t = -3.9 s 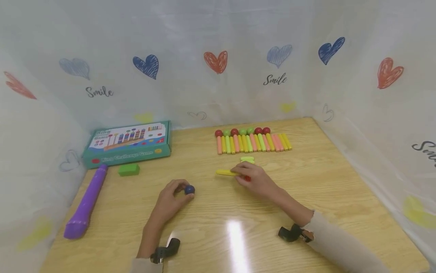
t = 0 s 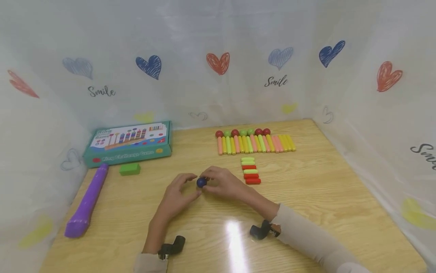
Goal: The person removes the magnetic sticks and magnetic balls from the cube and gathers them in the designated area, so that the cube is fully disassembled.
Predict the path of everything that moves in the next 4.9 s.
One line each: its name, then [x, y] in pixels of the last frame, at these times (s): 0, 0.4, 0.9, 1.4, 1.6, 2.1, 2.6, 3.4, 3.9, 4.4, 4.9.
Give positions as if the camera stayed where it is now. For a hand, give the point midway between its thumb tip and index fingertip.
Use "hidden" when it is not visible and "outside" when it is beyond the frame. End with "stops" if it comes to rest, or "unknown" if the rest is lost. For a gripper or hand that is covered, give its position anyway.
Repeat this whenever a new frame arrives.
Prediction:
dark blue magnetic ball: [202, 183] [208, 177] [217, 173] [225, 169] [228, 168] [238, 162] [245, 155] [255, 147] [260, 143] [265, 138] [269, 135]
left hand: [196, 185] [201, 181] [209, 176] [217, 174] [220, 172] [231, 166] [239, 158] [249, 149] [256, 144] [260, 141] [265, 137]
right hand: [199, 185] [205, 180] [216, 175] [222, 172] [226, 170] [236, 165] [243, 159] [253, 150] [260, 145] [264, 141] [268, 136]

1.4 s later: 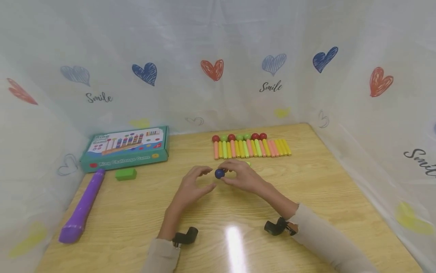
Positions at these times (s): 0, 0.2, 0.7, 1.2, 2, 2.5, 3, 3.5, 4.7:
dark blue magnetic ball: [219, 174] [222, 172] [232, 166] [239, 160] [249, 152] [255, 148] [260, 143] [264, 139] [271, 137]
left hand: [211, 178] [215, 176] [225, 170] [233, 162] [244, 154] [251, 148] [255, 145] [260, 141] [268, 142]
right hand: [217, 176] [221, 175] [230, 169] [238, 163] [248, 154] [254, 150] [259, 145] [263, 141] [270, 138]

